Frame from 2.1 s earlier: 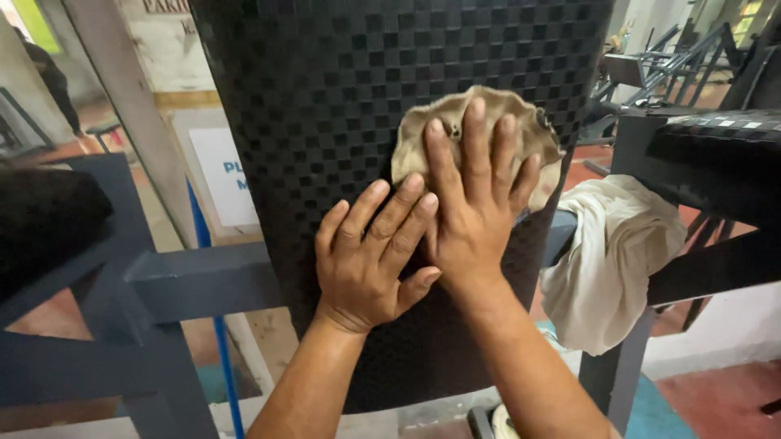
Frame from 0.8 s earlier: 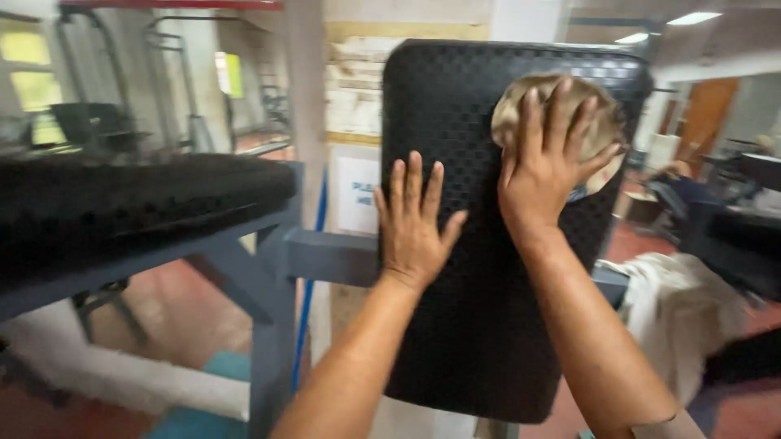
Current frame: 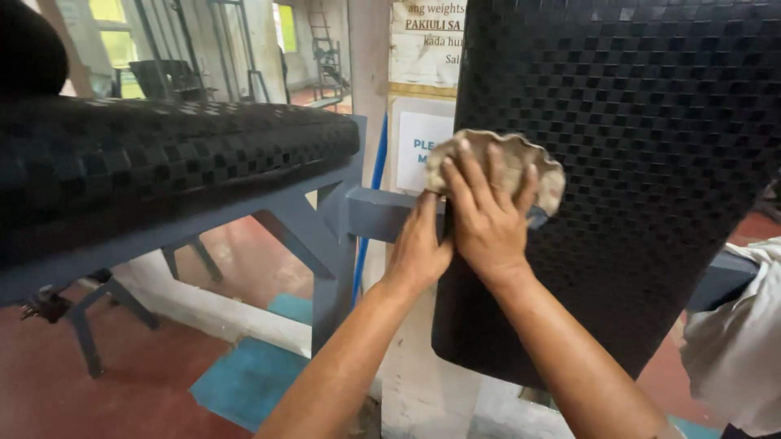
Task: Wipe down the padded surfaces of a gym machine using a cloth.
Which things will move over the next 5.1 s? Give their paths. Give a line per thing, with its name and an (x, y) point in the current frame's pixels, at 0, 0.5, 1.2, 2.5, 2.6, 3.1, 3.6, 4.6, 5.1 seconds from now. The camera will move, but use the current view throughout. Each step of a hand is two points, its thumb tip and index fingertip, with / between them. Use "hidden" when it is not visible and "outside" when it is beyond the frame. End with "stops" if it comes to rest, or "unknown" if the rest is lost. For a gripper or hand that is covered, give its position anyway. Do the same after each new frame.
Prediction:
round beige and black cleaning cloth: (494, 177) (407, 208) (412, 203) (397, 213) (398, 217) (386, 218) (384, 204) (410, 213) (394, 201)
left hand: (450, 229)/(438, 179) (369, 220)/(357, 192) (404, 197)/(390, 166) (407, 193)/(416, 184) (407, 196)/(411, 189) (406, 218)/(406, 191) (412, 210)/(417, 195) (430, 194)/(428, 197) (400, 192)/(396, 189)
right hand: (457, 193)/(450, 160) (370, 211)/(380, 187) (390, 199)/(394, 178) (413, 232)/(405, 204) (411, 234)/(404, 212) (422, 222)/(419, 204) (422, 217)/(421, 191) (429, 218)/(426, 197) (427, 222)/(427, 196)

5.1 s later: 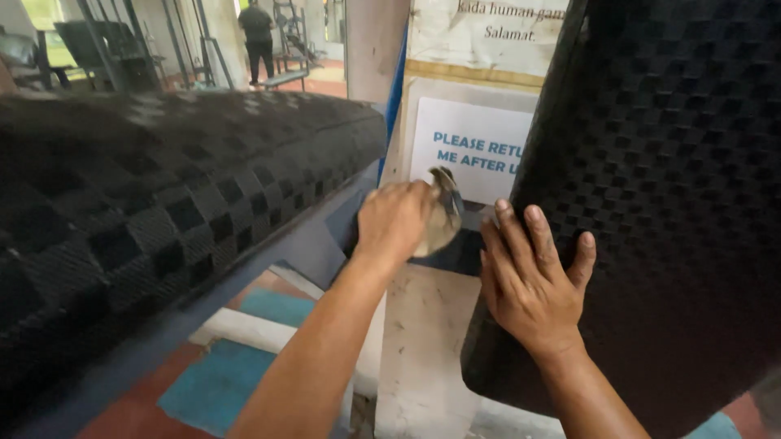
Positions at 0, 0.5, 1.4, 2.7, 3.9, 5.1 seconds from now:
round beige and black cleaning cloth: (430, 217) (450, 227) (454, 213) (396, 199) (414, 193) (435, 225)
left hand: (439, 206)/(431, 201) (469, 197)/(458, 200) (480, 211)/(471, 208) (420, 193)/(413, 186) (420, 179)/(408, 194) (461, 218)/(456, 216)
right hand: (490, 252)/(490, 219) (492, 250)/(494, 221) (487, 251)/(488, 217) (389, 190)/(423, 168) (434, 219)/(432, 177) (470, 194)/(482, 192)

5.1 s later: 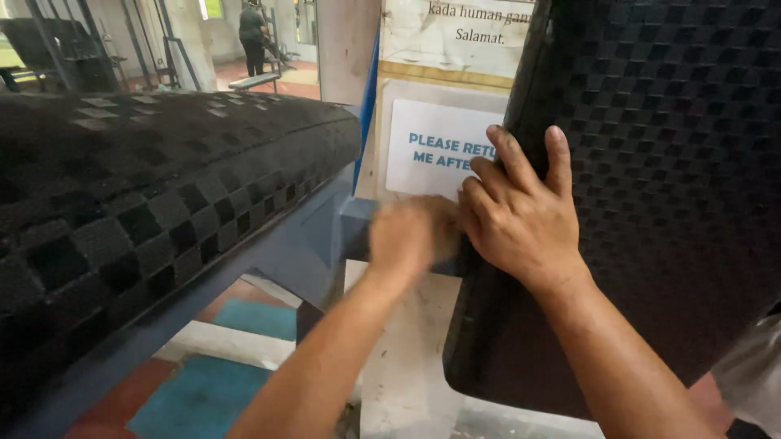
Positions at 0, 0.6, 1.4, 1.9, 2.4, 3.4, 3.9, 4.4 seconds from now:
round beige and black cleaning cloth: (427, 226) (398, 210) (461, 209) (407, 184) (453, 215) (437, 233) (481, 239) (481, 219)
left hand: (454, 217)/(448, 215) (417, 223)/(412, 199) (487, 218)/(486, 211) (412, 188)/(402, 180) (465, 211)/(457, 200) (440, 235)/(435, 210) (474, 241)/(470, 213) (464, 224)/(457, 205)
right hand: (466, 191)/(478, 189) (471, 190)/(479, 189) (488, 188)/(490, 186) (487, 185)/(493, 183) (500, 197)/(510, 188) (537, 195)/(550, 204) (540, 191)/(544, 198) (519, 214)/(526, 189)

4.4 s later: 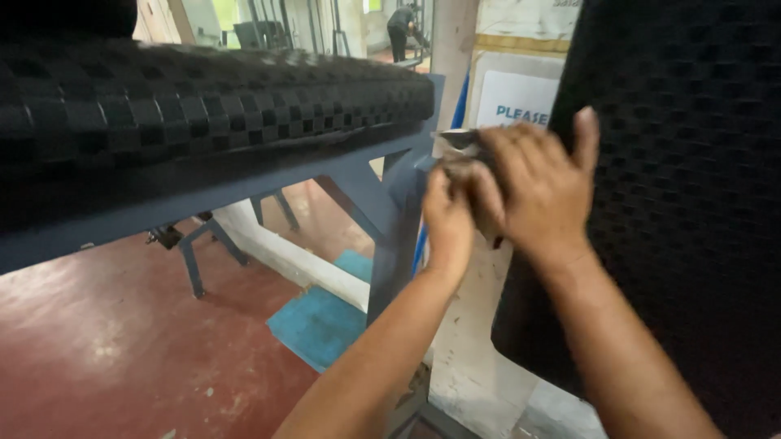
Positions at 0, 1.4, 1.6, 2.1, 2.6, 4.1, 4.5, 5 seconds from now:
round beige and black cleaning cloth: (470, 171) (421, 66) (413, 68) (394, 80) (376, 70) (403, 80) (389, 82) (378, 90)
left hand: (468, 179)/(466, 161) (324, 113)/(329, 57) (333, 152)/(329, 72) (333, 98)/(325, 72) (332, 105)/(321, 69) (335, 110)/(329, 81) (329, 108)/(323, 84) (332, 105)/(323, 78)
right hand: (485, 161)/(495, 137) (383, 101)/(386, 48) (384, 87)/(368, 41) (369, 110)/(368, 66) (370, 103)/(367, 63) (394, 103)/(402, 66) (385, 107)/(393, 70) (366, 143)/(372, 91)

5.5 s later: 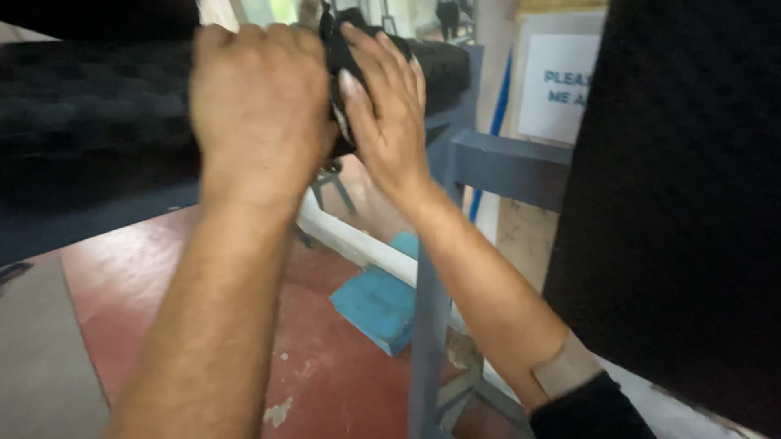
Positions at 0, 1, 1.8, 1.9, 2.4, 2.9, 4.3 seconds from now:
round beige and black cleaning cloth: (356, 67) (404, 61) (361, 72) (387, 59) (363, 52) (346, 69) (762, 127)
left hand: (305, 91)/(297, 65) (313, 91)/(302, 49) (300, 76)/(289, 42) (300, 92)/(292, 60) (290, 84)/(282, 56) (301, 95)/(287, 67) (619, 265)/(614, 128)
right hand: (354, 88)/(356, 46) (402, 77)/(411, 38) (359, 106)/(362, 56) (387, 80)/(389, 40) (366, 75)/(374, 32) (349, 107)/(359, 58) (705, 181)/(730, 111)

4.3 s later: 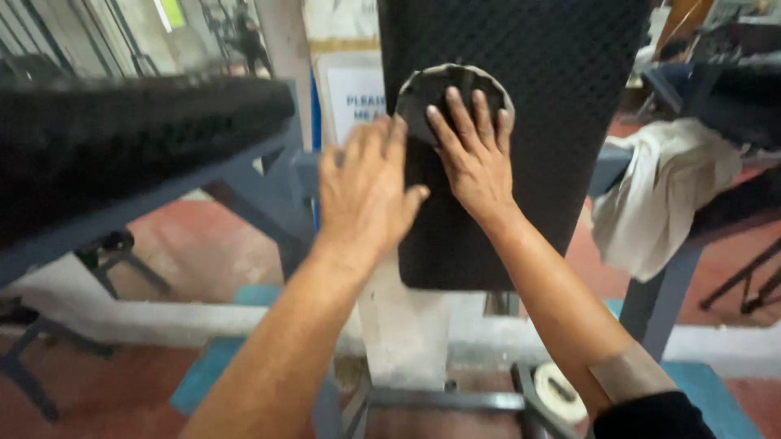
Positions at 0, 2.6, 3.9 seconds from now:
round beige and black cleaning cloth: (454, 110) outside (485, 180)
left hand: (421, 190)/(392, 116) outside (459, 156)/(449, 104)
right hand: (444, 142)/(439, 104) outside (451, 204)/(465, 171)

